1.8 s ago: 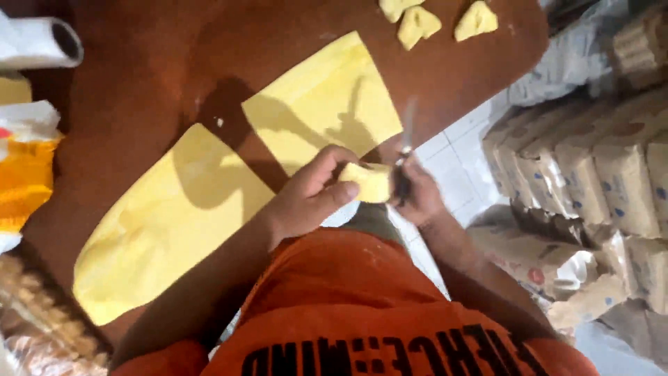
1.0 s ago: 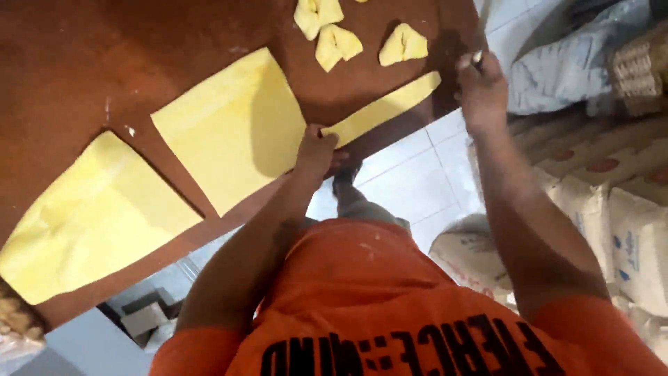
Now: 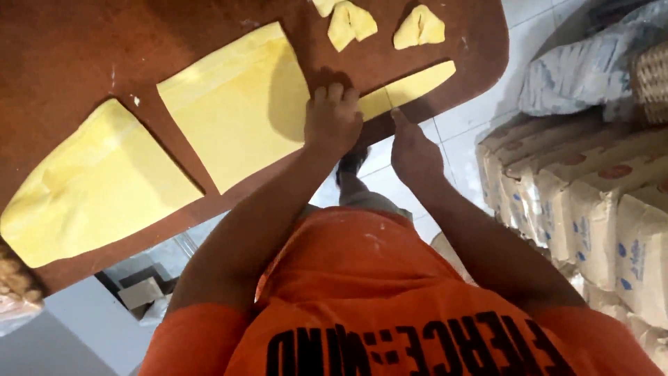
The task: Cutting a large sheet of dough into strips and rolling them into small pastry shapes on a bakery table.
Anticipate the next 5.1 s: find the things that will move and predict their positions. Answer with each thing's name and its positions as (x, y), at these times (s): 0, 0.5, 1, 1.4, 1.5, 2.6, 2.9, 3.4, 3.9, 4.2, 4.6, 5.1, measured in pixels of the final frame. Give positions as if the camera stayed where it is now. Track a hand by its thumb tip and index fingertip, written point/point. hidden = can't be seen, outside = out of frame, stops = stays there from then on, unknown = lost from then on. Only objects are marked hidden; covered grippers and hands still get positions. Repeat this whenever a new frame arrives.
black-handled knife: (391, 103) (447, 131) (481, 30) (481, 30) (481, 30) (481, 30) (481, 30) (481, 30) (481, 30) (481, 30) (478, 26) (448, 41)
dough strip piece: (420, 84) (423, 85) (435, 113) (401, 113) (404, 104) (414, 66) stops
dough strip piece: (372, 104) (347, 108) (347, 108) (347, 108) (347, 108) (369, 103) (396, 122) (402, 107) (393, 99) (392, 100) (392, 107) (392, 107)
left hand: (356, 117)/(352, 98) (394, 105)/(398, 83) (430, 116)/(428, 108) (379, 115)/(375, 109) (372, 109)/(365, 98) (358, 121)/(343, 108) (384, 134)/(380, 117) (357, 118)/(355, 110) (385, 132)/(387, 105) (375, 135)/(382, 110) (277, 132)/(275, 115) (155, 92)/(151, 75)
right hand: (400, 134)/(396, 110) (450, 153)/(450, 143) (454, 77)/(426, 75) (430, 106)/(429, 89) (440, 97)/(442, 81) (385, 117)/(393, 96) (396, 127)/(391, 115) (444, 98)/(442, 96) (404, 117)/(407, 120) (404, 122)/(401, 113) (469, 72)/(487, 33) (441, 85)/(447, 64)

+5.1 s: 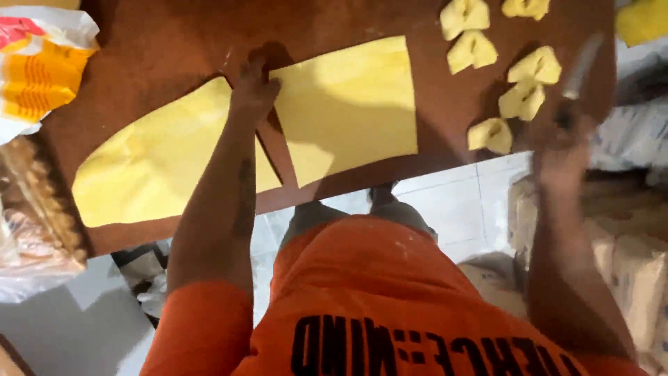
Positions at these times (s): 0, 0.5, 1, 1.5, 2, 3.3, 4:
black-handled knife: (574, 86) (299, 94) (320, 172) (419, 145) (419, 103) (386, 86) (377, 130)
rectangular dough sheet: (347, 108) (325, 110) (324, 113) (324, 113) (345, 113) (211, 46) (211, 46)
dough strip piece: hidden hidden (293, 130) (217, 149) (102, 227) (313, 146) (357, 120)
left hand: (274, 81)/(270, 64) (270, 82)/(277, 75) (262, 80)/(271, 81) (187, 145)/(193, 129) (61, 227)/(62, 214) (254, 145)/(248, 137) (334, 121)/(339, 106)
right hand: (556, 124)/(564, 106) (312, 150)/(309, 115) (332, 214)/(320, 180) (404, 173)/(415, 168) (400, 139)/(416, 137) (378, 131)/(375, 128) (384, 151)/(392, 149)

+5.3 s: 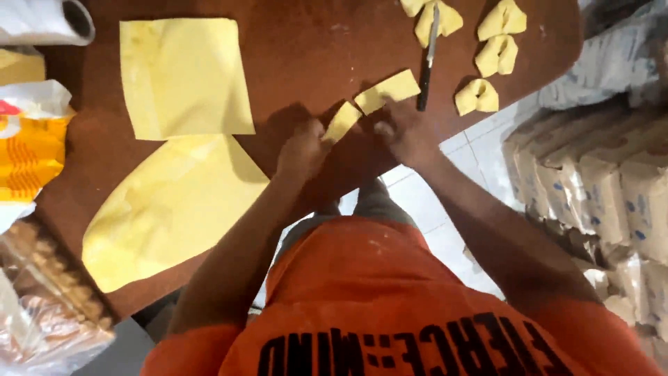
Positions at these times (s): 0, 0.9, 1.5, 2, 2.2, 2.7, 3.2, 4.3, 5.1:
dough strip piece: (341, 122) (326, 178) (320, 143) (320, 142) (321, 142) (329, 152) (321, 144) (332, 145) (366, 92)
dough strip piece: (387, 91) (387, 91) (387, 91) (387, 91) (387, 91) (376, 106) (357, 104) outside outside
left hand: (334, 143)/(323, 135) (305, 189)/(307, 178) (289, 154)/(279, 156) (321, 172)/(316, 153) (322, 169)/(316, 153) (333, 150)/(333, 132) (315, 117)/(316, 114) (319, 141)/(312, 136) (365, 89)/(358, 85)
right hand: (377, 125)/(381, 104) (345, 166)/(338, 158) (347, 131)/(350, 118) (330, 162)/(326, 151) (326, 169)/(324, 154) (392, 111)/(387, 95) (396, 87)/(398, 80) (345, 135)/(336, 118) (396, 94)/(395, 65)

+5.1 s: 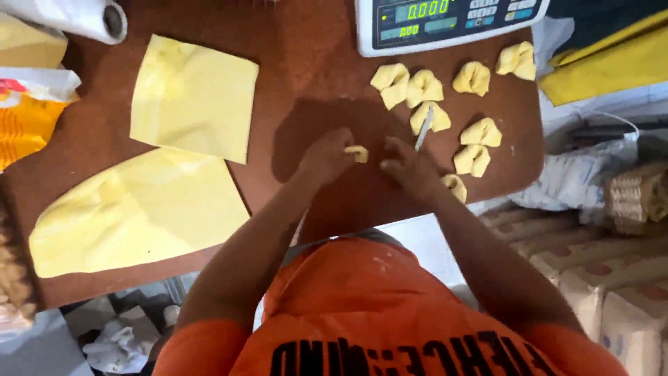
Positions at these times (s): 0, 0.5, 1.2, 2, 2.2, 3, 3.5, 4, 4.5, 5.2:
black-handled knife: (423, 134) (416, 155) (396, 199) (416, 223) (416, 220) (319, 84) (273, 118) (279, 161) (360, 232) (429, 162)
rectangular dough sheet: (195, 98) (193, 101) (204, 101) (297, 191) (300, 151) (297, 154) (305, 147) stops
dough strip piece: (356, 154) (408, 107) stops
dough strip piece: hidden hidden hidden hidden hidden hidden hidden (260, 156) (259, 185) (363, 198)
left hand: (355, 156)/(349, 149) (228, 125)/(218, 115) (148, 114)/(148, 106) (267, 153)/(289, 143) (253, 118)/(258, 101) (248, 127)/(255, 110) (255, 118)/(253, 99) (243, 113)/(248, 101) (252, 138)/(248, 117) (325, 221)/(314, 207)
right hand: (380, 165)/(386, 139) (421, 153)/(431, 147) (392, 230)/(393, 214) (412, 251)/(414, 235) (410, 248)/(419, 230) (324, 115)/(325, 102) (282, 155)/(278, 130) (280, 198)/(281, 165) (348, 256)/(359, 246) (413, 181)/(415, 174)

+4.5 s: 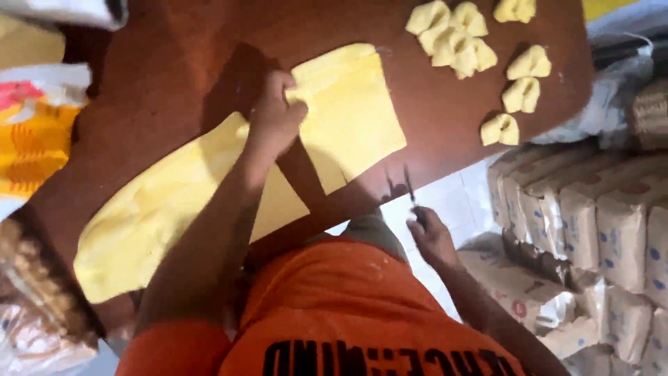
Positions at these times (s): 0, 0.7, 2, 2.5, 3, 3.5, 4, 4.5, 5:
black-handled knife: (411, 193) (506, 106) (542, 120) stops
dough strip piece: (318, 157) (416, 156) (422, 205) (501, 185) (395, 173) (384, 178) (390, 177) (488, 83) (491, 79)
dough strip piece: hidden hidden (440, 131) (440, 131) (440, 131) (440, 131) (440, 131) (440, 131) (452, 125)
left hand: (305, 106)/(294, 83) (385, 186)/(366, 175) (408, 220)/(404, 198) (486, 183)/(470, 165) (385, 187)/(371, 179) (392, 202)/(388, 191) (380, 187)/(375, 184) (439, 158)/(415, 152) (432, 149)/(416, 141)
right hand: (408, 219)/(414, 207) (467, 128)/(465, 121) (453, 182)/(420, 159) (561, 215)/(530, 150) (428, 157)/(424, 146) (403, 186)/(400, 184) (411, 180)/(401, 153) (498, 104)/(508, 96) (463, 124)/(465, 111)

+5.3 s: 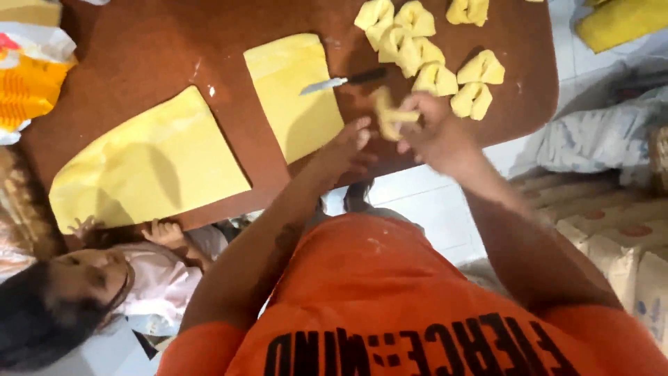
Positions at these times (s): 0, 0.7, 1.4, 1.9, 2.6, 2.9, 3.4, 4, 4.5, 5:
black-handled knife: (343, 80) (343, 80) (343, 80) (343, 80) (278, 71) (260, 44) (266, 40) (309, 135) (360, 202) (381, 117)
rectangular dough sheet: (294, 95) (294, 95) (294, 95) (294, 95) (281, 94) (291, 91) (284, 96) stops
dough strip piece: (390, 115) (369, 153) (357, 146) (352, 159) (457, 56) stops
long dough strip: hidden hidden hidden hidden hidden hidden hidden (336, 123) (334, 111) (385, 112)
left hand: (363, 136)/(362, 126) (330, 169)/(329, 161) (353, 182)/(349, 155) (314, 180)/(309, 159) (267, 84)/(271, 64) (283, 46)/(293, 37) (297, 55)/(295, 43) (324, 93)/(338, 73) (341, 94)/(336, 82) (356, 121)/(353, 112)
right hand: (401, 129)/(399, 117) (405, 138)/(406, 134) (367, 172)/(360, 163) (354, 160)/(358, 150) (354, 89)/(349, 76) (336, 89)/(345, 77) (322, 91)/(313, 61) (333, 181)/(339, 165) (370, 221)/(376, 211) (391, 166)/(400, 144)

